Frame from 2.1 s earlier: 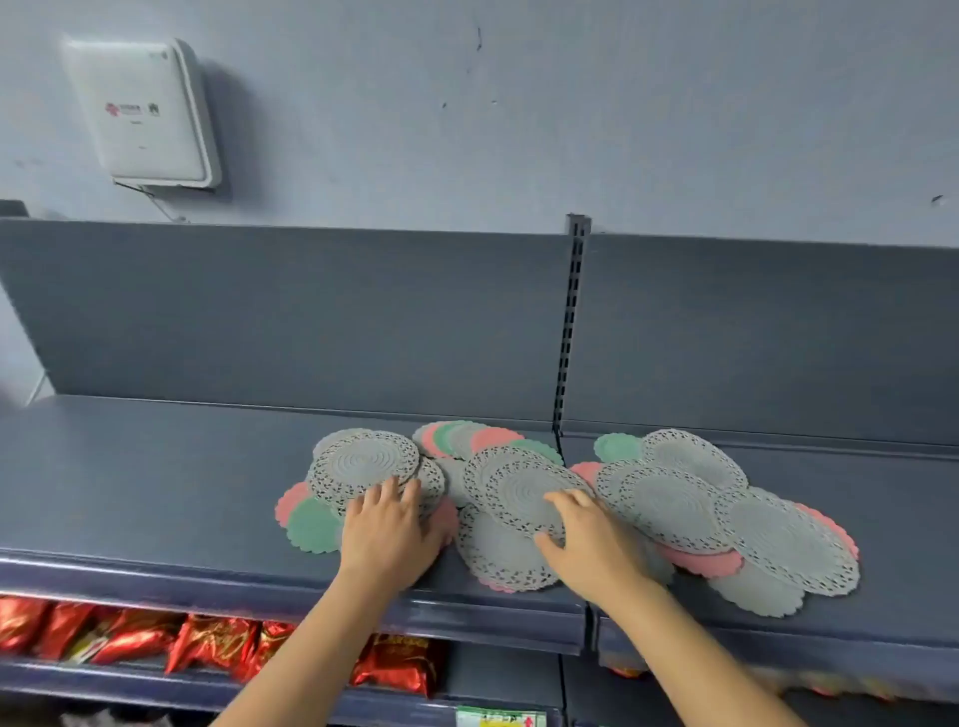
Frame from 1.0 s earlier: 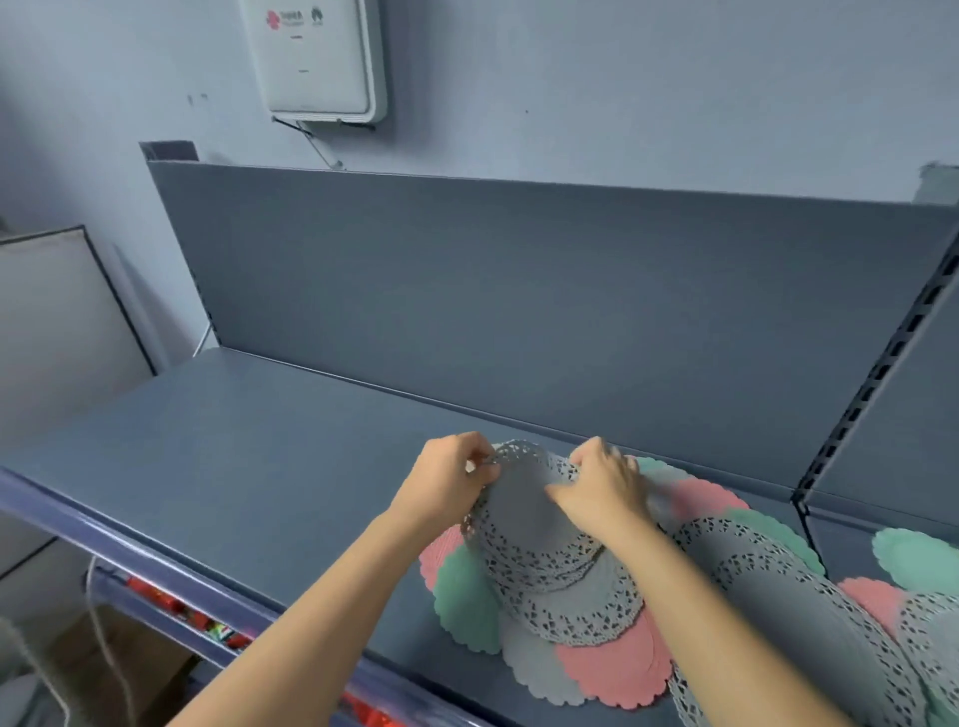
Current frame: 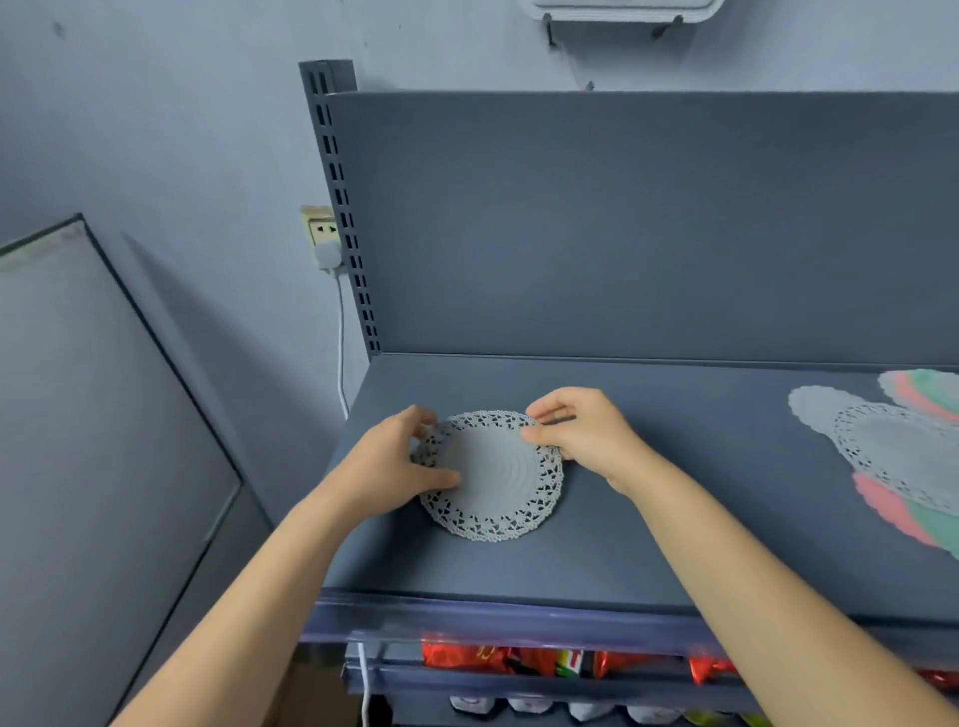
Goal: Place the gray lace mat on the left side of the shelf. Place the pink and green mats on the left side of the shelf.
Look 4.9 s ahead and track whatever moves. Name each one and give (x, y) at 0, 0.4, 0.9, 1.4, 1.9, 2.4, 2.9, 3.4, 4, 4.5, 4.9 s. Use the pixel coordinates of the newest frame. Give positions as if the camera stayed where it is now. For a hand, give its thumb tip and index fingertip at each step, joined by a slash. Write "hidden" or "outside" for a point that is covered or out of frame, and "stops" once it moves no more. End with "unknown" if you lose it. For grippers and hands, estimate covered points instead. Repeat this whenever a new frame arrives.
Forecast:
pink scalloped mat: outside outside outside outside outside outside outside (614, 389) (589, 400) stops
green scalloped mat: outside outside outside outside outside outside outside (707, 413) (667, 392) stops
left hand: (459, 472)/(437, 415) (458, 472)/(444, 420) (720, 425)/(698, 377) (957, 422)/outside outside outside outside (595, 388)/(579, 367) (566, 401)/(558, 370) (669, 404)/(663, 369) outside/(926, 366)
right hand: (522, 434)/(524, 415) (546, 444)/(548, 394) (825, 427)/(822, 380) outside outside outside outside (737, 391)/(724, 375) (698, 381)/(695, 367) (731, 361)/(738, 321) outside

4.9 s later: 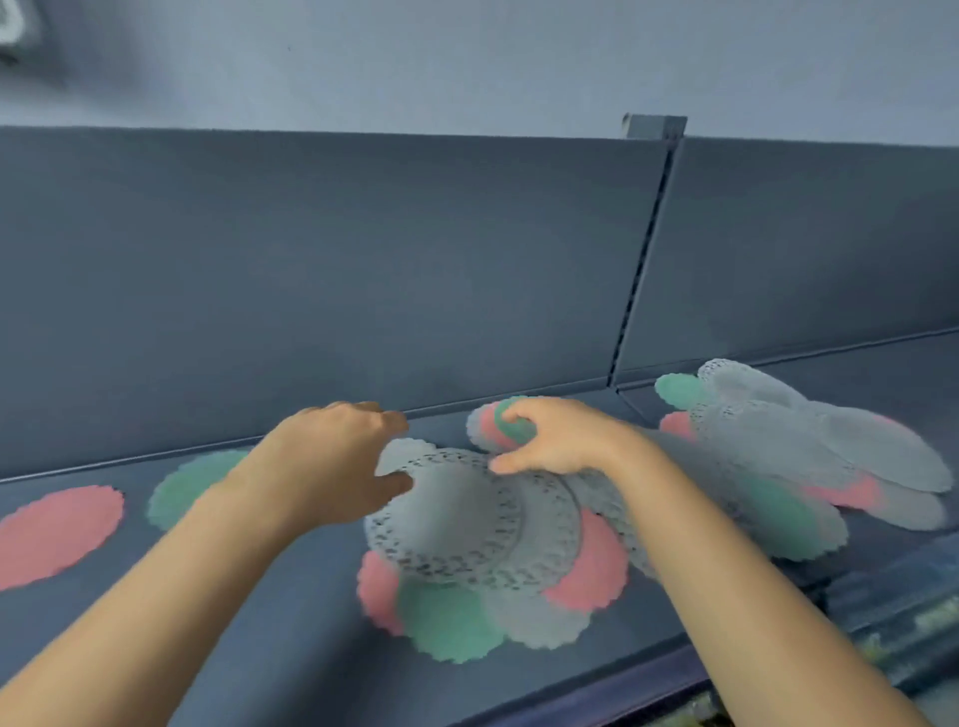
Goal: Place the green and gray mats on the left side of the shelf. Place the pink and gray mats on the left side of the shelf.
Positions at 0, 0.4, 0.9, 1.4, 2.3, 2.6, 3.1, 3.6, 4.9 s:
green scalloped mat: (512, 420) (512, 420) (512, 420) (520, 419) (263, 398) (225, 475) stops
gray scalloped mat: (547, 418) (547, 418) (547, 418) (545, 421) (460, 390) (238, 548) (158, 606) stops
pink scalloped mat: (493, 426) (493, 426) (493, 426) (493, 426) (493, 426) (493, 426) (493, 426) (493, 426) (503, 391)
gray scalloped mat: hidden hidden hidden hidden hidden (474, 426) (474, 426) (474, 426) (489, 368)
left hand: (424, 460)/(414, 413) (611, 437)/(573, 402) (540, 433)/(503, 411) (535, 428)/(514, 398) (226, 417)/(198, 394) (184, 493)/(156, 472) (167, 549)/(171, 510) (503, 487)/(482, 448) (503, 384)/(488, 365)
right hand: (488, 466)/(498, 414) (677, 431)/(663, 402) (614, 427)/(594, 396) (560, 408)/(556, 388) (480, 368)/(479, 359) (268, 512)/(267, 504) (226, 548)/(252, 504) (551, 469)/(551, 429) (531, 378)/(529, 371)

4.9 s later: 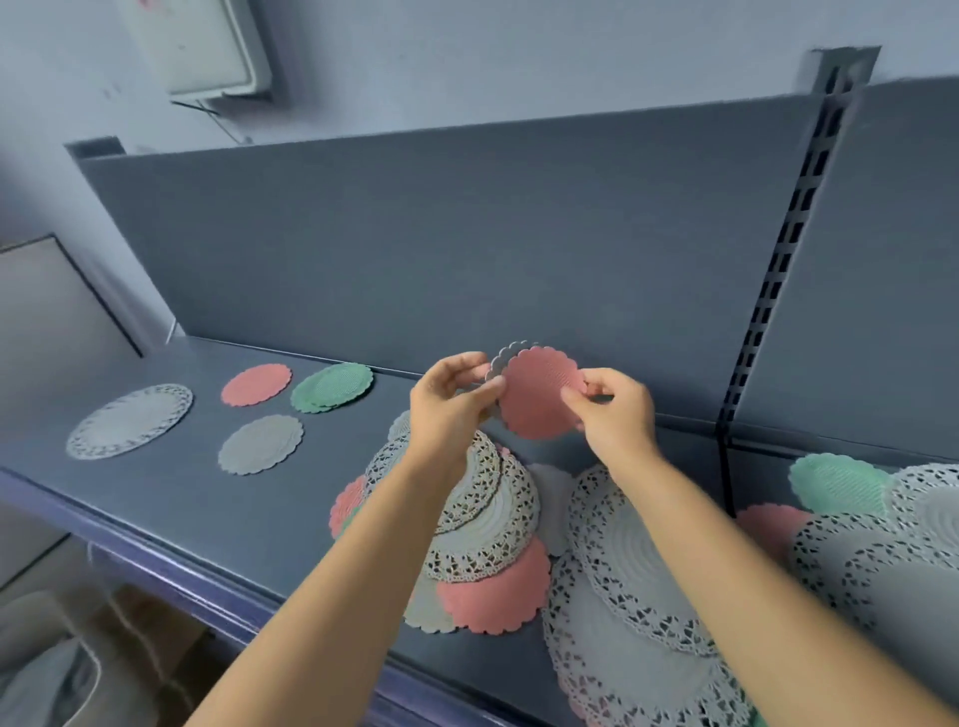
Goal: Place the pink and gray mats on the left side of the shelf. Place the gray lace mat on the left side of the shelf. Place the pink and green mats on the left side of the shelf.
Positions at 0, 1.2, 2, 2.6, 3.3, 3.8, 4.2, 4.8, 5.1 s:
pink scalloped mat: (539, 393) (258, 382) stops
gray scalloped mat: (508, 364) (259, 447) stops
gray lace mat: (450, 480) (450, 480) (474, 485) (501, 498) (122, 412) (147, 428) (143, 421) stops
pink scalloped mat: (345, 507) (345, 507) (345, 507) (345, 507) (345, 507) (345, 507) (345, 507) (399, 524) (352, 490)
green scalloped mat: (360, 543) (360, 543) (360, 543) (360, 543) (360, 543) (360, 543) (360, 543) (405, 583) (399, 575)
left hand: (504, 383)/(487, 361) (228, 373)/(259, 373) (480, 488)/(456, 450) (456, 474)/(448, 431) (85, 393)/(96, 372) (112, 412)/(126, 403) (225, 398)/(226, 369) (418, 512)/(382, 523) (330, 465)/(320, 485)
right hand: (569, 389)/(570, 381) (271, 363)/(277, 351) (485, 481)/(538, 462) (538, 468)/(537, 438) (135, 396)/(153, 364) (151, 399)/(165, 378) (260, 408)/(297, 396) (366, 596)/(414, 502) (383, 537)/(409, 517)

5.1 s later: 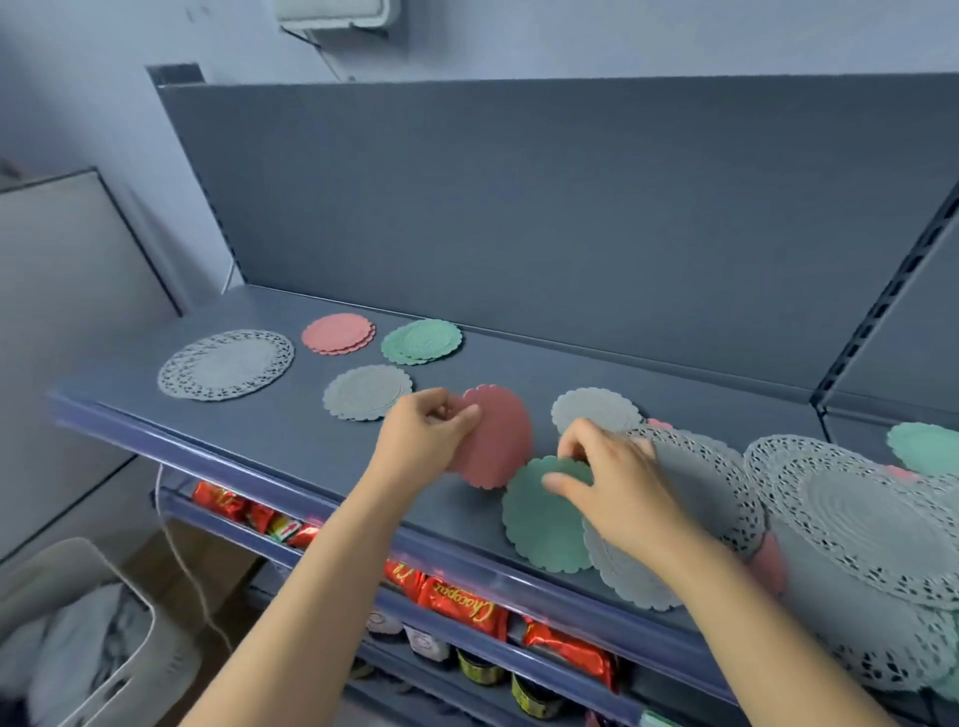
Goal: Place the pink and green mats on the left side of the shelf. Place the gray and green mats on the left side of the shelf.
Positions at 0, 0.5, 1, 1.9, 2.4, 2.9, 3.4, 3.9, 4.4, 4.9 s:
pink scalloped mat: (487, 435) (325, 323) (348, 333) (333, 330) stops
green scalloped mat: (550, 513) (423, 357) (429, 341) (423, 338) (423, 338) (423, 338) (423, 338) (423, 338) (423, 338) hidden
gray scalloped mat: (595, 411) (595, 411) (595, 411) (597, 422) (541, 461) (515, 446) (486, 421) (403, 361) (369, 393) (372, 395)
green scalloped mat: hidden hidden hidden hidden (617, 440) (617, 440) (590, 429) (519, 346) (435, 329) (418, 335)
left hand: (475, 408)/(467, 427) (301, 314)/(298, 295) (348, 323)/(352, 300) (616, 415)/(581, 373) (520, 448)/(523, 445) (492, 457)/(483, 404) (457, 441)/(464, 402) (368, 354)/(386, 328) (343, 373)/(366, 353) (380, 334)/(400, 317)
right hand: (536, 476)/(564, 458) (430, 337)/(432, 320) (421, 332)/(443, 319) (612, 554)/(608, 486) (596, 566)/(570, 494) (596, 545)/(591, 480) (598, 415)/(631, 391) (541, 321)/(545, 320) (456, 329)/(459, 309) (432, 327)/(446, 309)

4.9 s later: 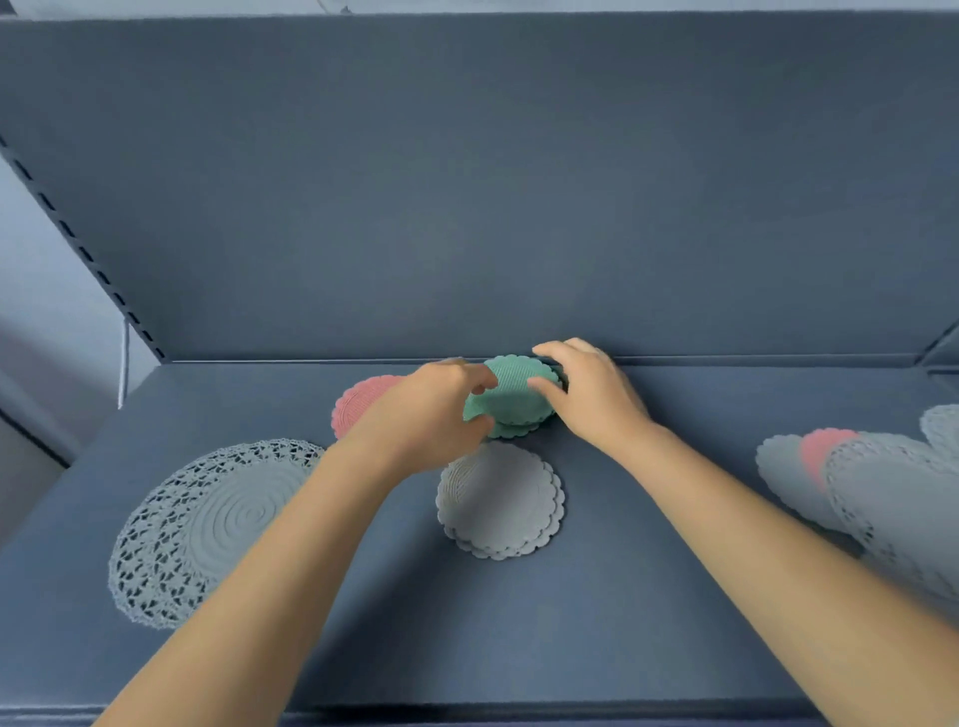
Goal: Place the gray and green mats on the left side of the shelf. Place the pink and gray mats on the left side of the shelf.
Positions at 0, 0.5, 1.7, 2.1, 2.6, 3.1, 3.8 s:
gray scalloped mat: (788, 472) (788, 472) (544, 459) (321, 459) (309, 465) (499, 493) (497, 497)
pink scalloped mat: (824, 451) (814, 454) (670, 411) (458, 396) (392, 395) stops
left hand: (490, 409)/(497, 374) (748, 440)/(748, 423) (545, 474)/(503, 423) (300, 464)/(287, 414) (283, 457)/(289, 403) (501, 499)/(481, 427) (503, 489)/(486, 420)
right hand: (532, 374)/(534, 345) (835, 442)/(824, 418) (717, 361)/(709, 356) (497, 390)/(489, 360) (414, 391)/(410, 328) (541, 448)/(534, 427) (561, 484)/(545, 441)

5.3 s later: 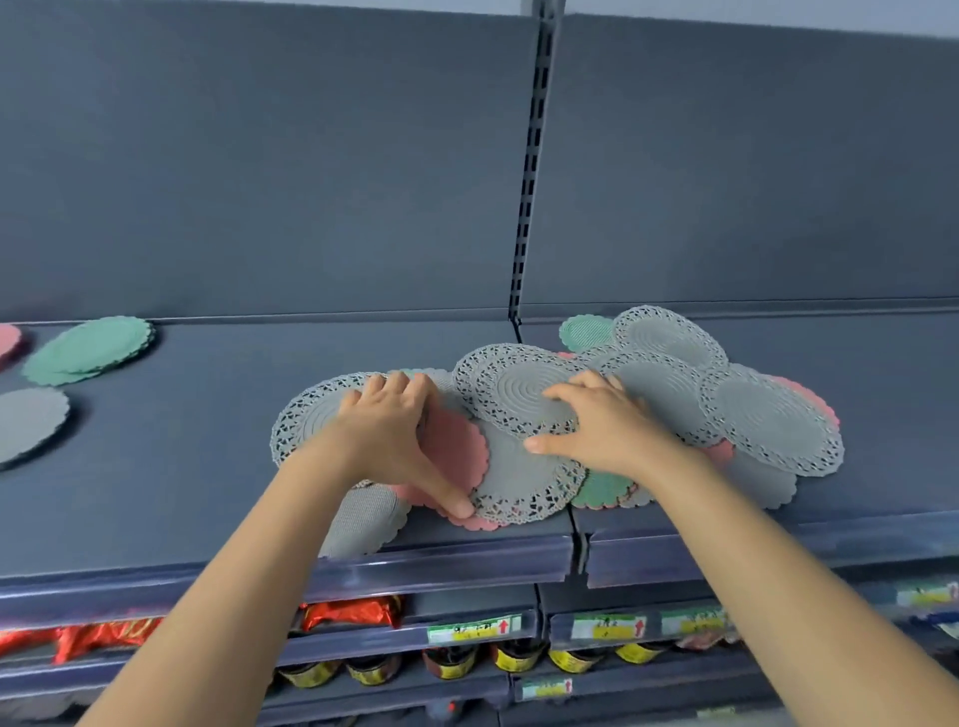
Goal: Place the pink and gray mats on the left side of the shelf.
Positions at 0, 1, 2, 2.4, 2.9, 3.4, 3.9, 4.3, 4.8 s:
pink scalloped mat: (447, 456) (440, 372) (141, 457) outside outside outside outside outside hidden
gray scalloped mat: (435, 384) hidden (317, 391) (1, 446) (7, 416) (11, 434) (40, 434) stops
gray lace mat: (527, 391) (544, 350) stops
left hand: (473, 515)/(441, 408) (392, 354)/(400, 368) (113, 464)/(98, 451) outside outside outside/(3, 323) outside (52, 358)/(94, 314) (468, 499)/(482, 453)
right hand: (524, 432)/(539, 382) (455, 393)/(452, 371) (335, 360)/(321, 339) (42, 420)/(13, 387) (30, 393)/(6, 362) (10, 410)/outside (5, 399)/(37, 383) (118, 406)/(150, 382) (470, 519)/(489, 480)

